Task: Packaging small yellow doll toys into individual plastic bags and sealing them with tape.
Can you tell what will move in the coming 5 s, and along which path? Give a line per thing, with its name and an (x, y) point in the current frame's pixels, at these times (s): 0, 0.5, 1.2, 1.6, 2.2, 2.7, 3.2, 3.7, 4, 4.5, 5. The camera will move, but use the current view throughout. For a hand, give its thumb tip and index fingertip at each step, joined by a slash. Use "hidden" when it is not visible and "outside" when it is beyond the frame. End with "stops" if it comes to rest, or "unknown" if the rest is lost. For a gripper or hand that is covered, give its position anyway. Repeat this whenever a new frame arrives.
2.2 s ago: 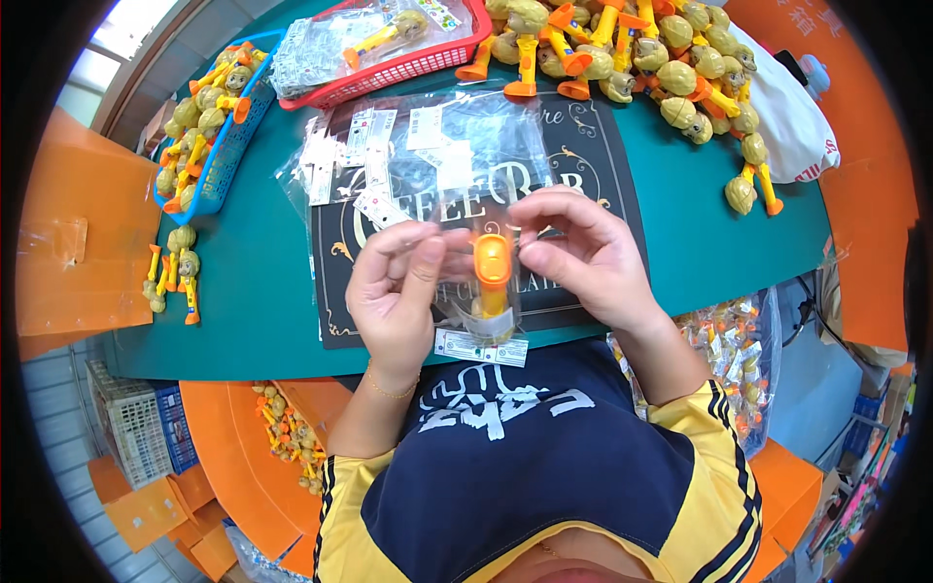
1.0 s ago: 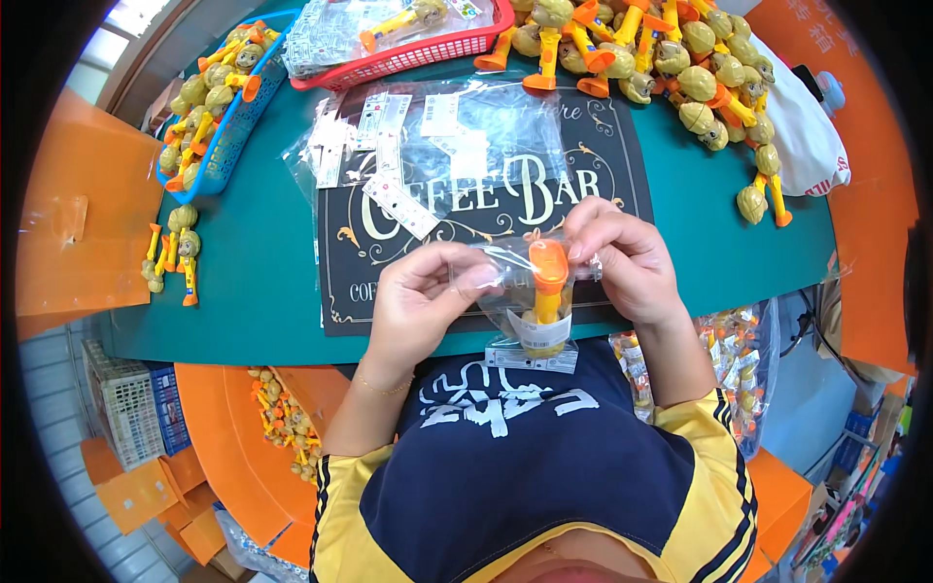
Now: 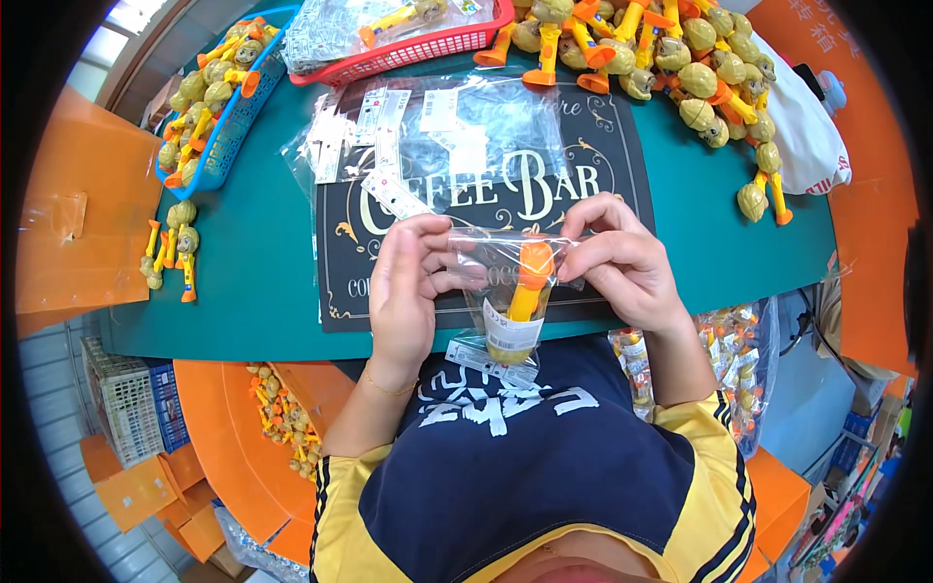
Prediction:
yellow doll toy in a clear bag: (516, 303) (516, 305) (519, 307) (513, 303) (510, 312) (639, 340) hidden hidden hidden hidden hidden
yellow doll toy with orange base: hidden hidden hidden hidden hidden hidden hidden hidden (652, 84) (556, 183) (612, 251)
clear plastic bag with label: (461, 156) (461, 156) (461, 156) (461, 156) (461, 156) (461, 156) (475, 179) (476, 255) (469, 281) (471, 300) (466, 299)
left hand: (406, 233)/(445, 225) (473, 252)/(474, 238) (479, 255)/(481, 261) (463, 249)/(478, 255) (456, 263)/(466, 265) (528, 290)/(544, 288) (475, 269)/(469, 224) (477, 301)/(465, 279) (515, 309)/(510, 274) (525, 286)/(521, 268) (505, 283)/(500, 273)
right hand: (580, 268)/(565, 280) (576, 269)/(564, 282) (579, 270)/(564, 280) (545, 285)/(544, 272) (602, 270)/(549, 267) (693, 297)/(655, 297) (727, 286)/(735, 278) (598, 49)/(597, 30) (682, 100)/(680, 84) (590, 218)/(563, 210) (645, 274)/(631, 238)

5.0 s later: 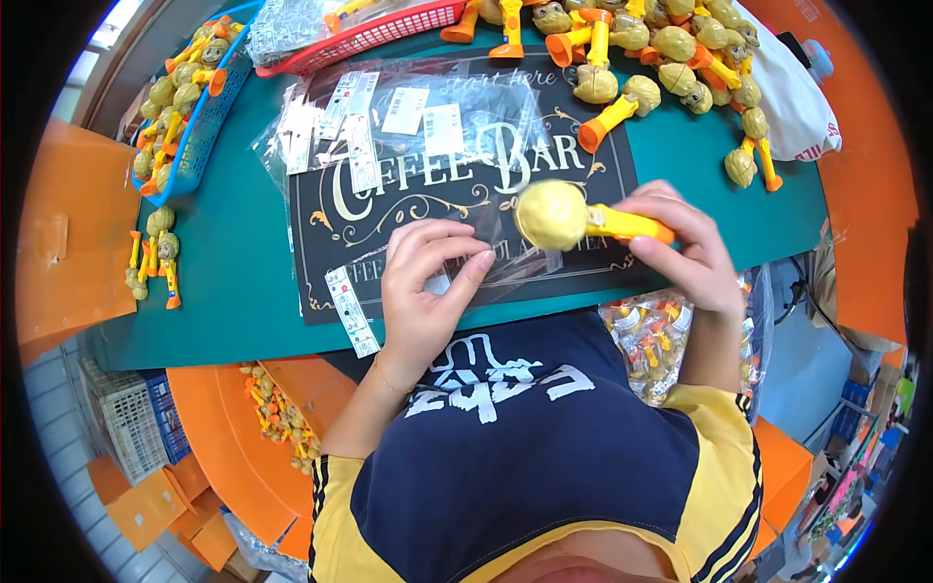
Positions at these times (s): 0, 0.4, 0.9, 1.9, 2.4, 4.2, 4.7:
yellow doll toy with orange base: (595, 220) (546, 266) (536, 262) (454, 289) (463, 296) (470, 274) (488, 278)
clear plastic bag with label: (445, 280) (463, 287) (446, 293) (457, 286) (463, 288) (464, 274) (480, 276)
left hand: (485, 261)/(479, 251) (516, 293)/(515, 269) (492, 244)/(494, 227) (502, 194)/(494, 194) (493, 196)/(505, 191) (386, 184)/(414, 157) (400, 194)/(431, 171)
right hand: (631, 242)/(614, 206) (593, 278)/(586, 249) (576, 269)/(564, 241) (527, 252)/(516, 207) (545, 237)/(537, 202) (632, 315)/(632, 310) (615, 357)/(606, 346)

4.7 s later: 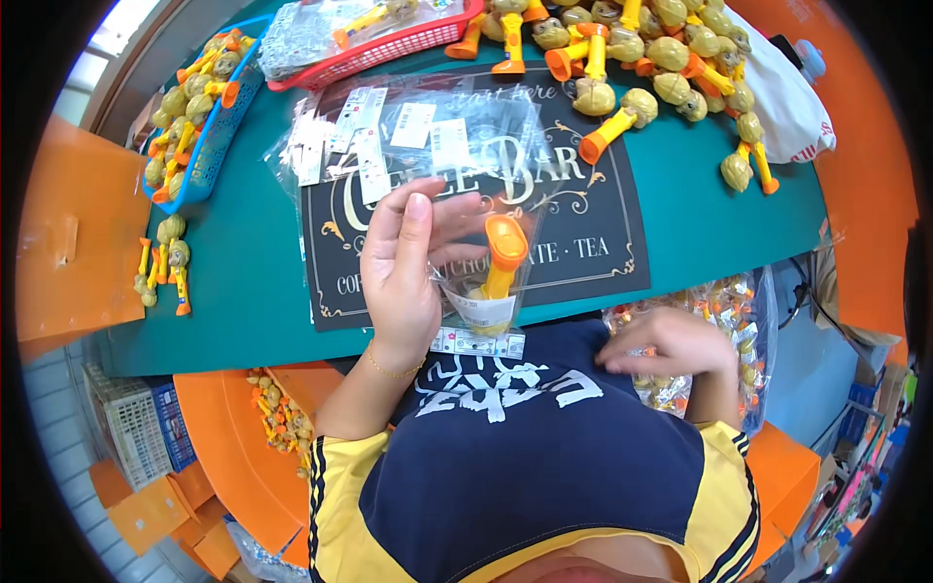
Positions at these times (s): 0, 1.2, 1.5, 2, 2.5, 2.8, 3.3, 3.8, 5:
yellow doll toy with orange base: (496, 283) (511, 297) (510, 291) (509, 294) (517, 290) (514, 288) (509, 292) (514, 302) (556, 255)
clear plastic bag with label: (488, 281) (506, 292) (502, 294) (502, 297) (509, 291) (505, 291) (503, 296) (508, 302) (548, 259)
left hand: (412, 202)/(441, 181) (470, 231)/(480, 202) (467, 233)/(476, 217) (454, 233)/(463, 218) (461, 247)/(463, 193) (457, 249)/(467, 234) (473, 234)/(475, 210) (455, 242)/(463, 218) (471, 222)/(458, 169)
right hand: (620, 363)/(611, 353) (547, 267)/(556, 254) (552, 249)/(557, 226) (556, 233)/(532, 221) (568, 229)/(554, 220) (565, 222)/(541, 189) (536, 234)/(513, 204) (553, 229)/(532, 211) (596, 192)/(593, 189)

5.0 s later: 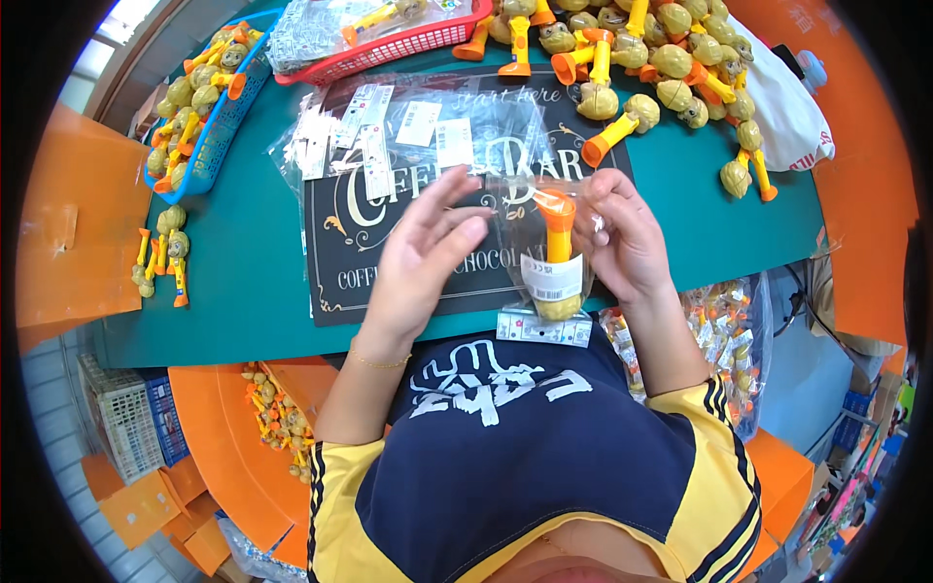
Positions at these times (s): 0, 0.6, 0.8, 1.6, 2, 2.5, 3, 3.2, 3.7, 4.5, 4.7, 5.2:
yellow doll toy with orange base: (557, 255) (535, 287) (538, 293) (528, 289) (533, 286) (527, 290) (523, 291) (526, 292) (523, 298) (535, 275) (536, 291) (546, 285)
clear plastic bag with label: (548, 259) (528, 292) (531, 298) (521, 296) (525, 293) (520, 297) (518, 300) (520, 300) (519, 306) (525, 289) (525, 299) (536, 294)
clear plastic bag with label: (424, 124) (424, 124) (424, 124) (424, 124) (424, 124) (424, 124) (424, 124) (424, 124) (424, 124) (246, 287) (322, 206) (441, 179)
left hand: (474, 221)/(461, 169) (471, 234)/(469, 240) (472, 244)/(460, 251) (415, 224)/(456, 206) (485, 268)/(471, 226) (466, 282)/(449, 210) (529, 280)/(505, 223) (549, 289)/(523, 227) (547, 272)/(531, 230) (271, 302)/(272, 304) (405, 190)/(398, 185) (488, 156)/(493, 139)
right hand: (597, 194)/(594, 192) (583, 224)/(586, 229) (587, 226)/(591, 241) (578, 237)/(589, 252) (587, 236)/(600, 249) (583, 240)/(594, 255) (578, 240)/(591, 259) (577, 242)/(591, 260) (572, 251)/(544, 188) (571, 216)/(563, 198) (553, 249)/(550, 220) (555, 238)/(552, 216)

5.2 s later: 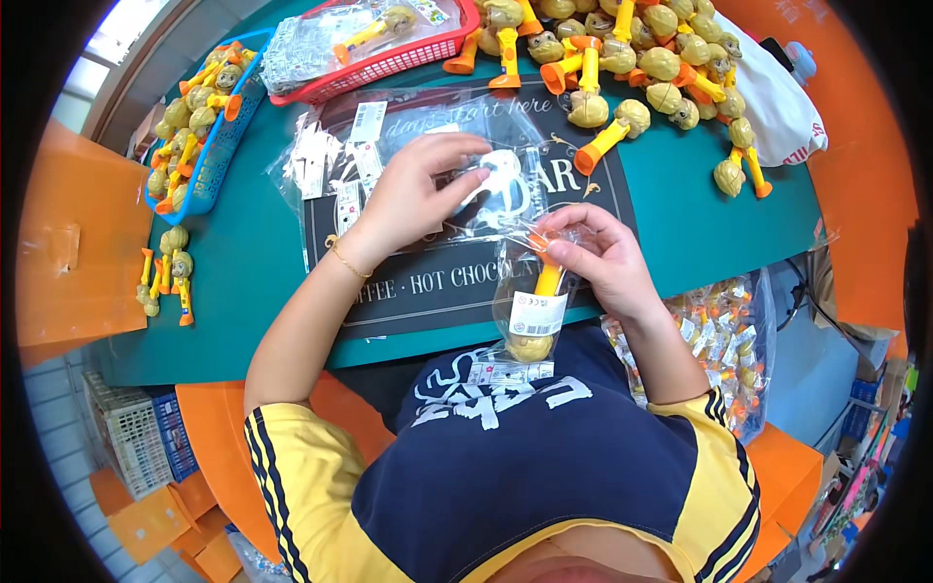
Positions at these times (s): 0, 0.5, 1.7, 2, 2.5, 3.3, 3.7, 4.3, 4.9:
yellow doll toy with orange base: (542, 296) (523, 306) (525, 280) (526, 284) (510, 289) (469, 297) (491, 248) (502, 249) (506, 258)
clear plastic bag with label: (534, 305) (518, 316) (518, 290) (519, 291) (501, 296) (460, 303) (481, 255) (495, 253) (501, 259)
clear plastic bag with label: (434, 197) (450, 298) stops
left hand: (480, 171)/(484, 153) (519, 276)/(512, 228) (452, 229)/(456, 215) (481, 262)/(481, 257) (463, 257)/(473, 243) (485, 411)/(510, 397) (447, 280)/(456, 213) (471, 274)/(464, 221) (493, 290)/(497, 242)
right hand: (550, 249)/(545, 227) (528, 264)/(525, 226) (561, 208)/(550, 209) (569, 213)/(559, 213) (534, 269)/(506, 215) (571, 286)/(577, 305) (594, 248)/(581, 234) (561, 296)/(554, 263) (561, 282)/(554, 236)

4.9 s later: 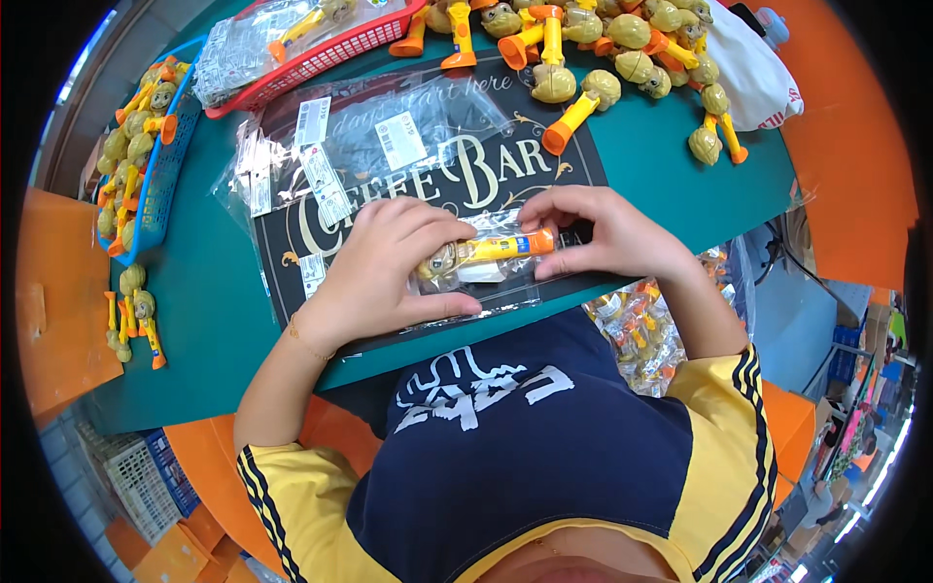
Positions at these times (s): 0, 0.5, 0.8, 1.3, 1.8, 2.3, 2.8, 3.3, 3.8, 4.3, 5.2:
yellow doll toy with orange base: (478, 252) (482, 265) (470, 252) (461, 262) (462, 272) (456, 279) (451, 273) (458, 284) (466, 288) (473, 307) (499, 291)
clear plastic bag with label: (472, 254) (478, 265) (465, 255) (458, 263) (457, 275) (449, 283) (446, 278) (450, 292) (453, 296) (461, 313) (483, 299)
clear plastic bag with label: (430, 299) (430, 299) (430, 299) (430, 299) (430, 299) (430, 299) (430, 299) (429, 318) (430, 319) (434, 315) (440, 314)
left hand: (469, 289)/(466, 236) (476, 285)/(473, 257) (463, 276)/(457, 246) (459, 254)/(446, 233) (459, 310)/(454, 235) (428, 318)/(415, 253) (430, 307)/(420, 248) (391, 292)/(370, 282) (394, 276)/(383, 277) (414, 306)/(402, 298) (394, 330)/(368, 299)
right hand: (541, 271)/(528, 222) (541, 274)/(527, 242) (539, 258)/(536, 198) (536, 296)/(541, 294) (525, 298)/(522, 258) (513, 296)/(506, 251) (523, 289)/(517, 251) (527, 282)/(517, 250) (537, 289)/(522, 261) (532, 303)/(514, 269) (569, 285)/(555, 255)

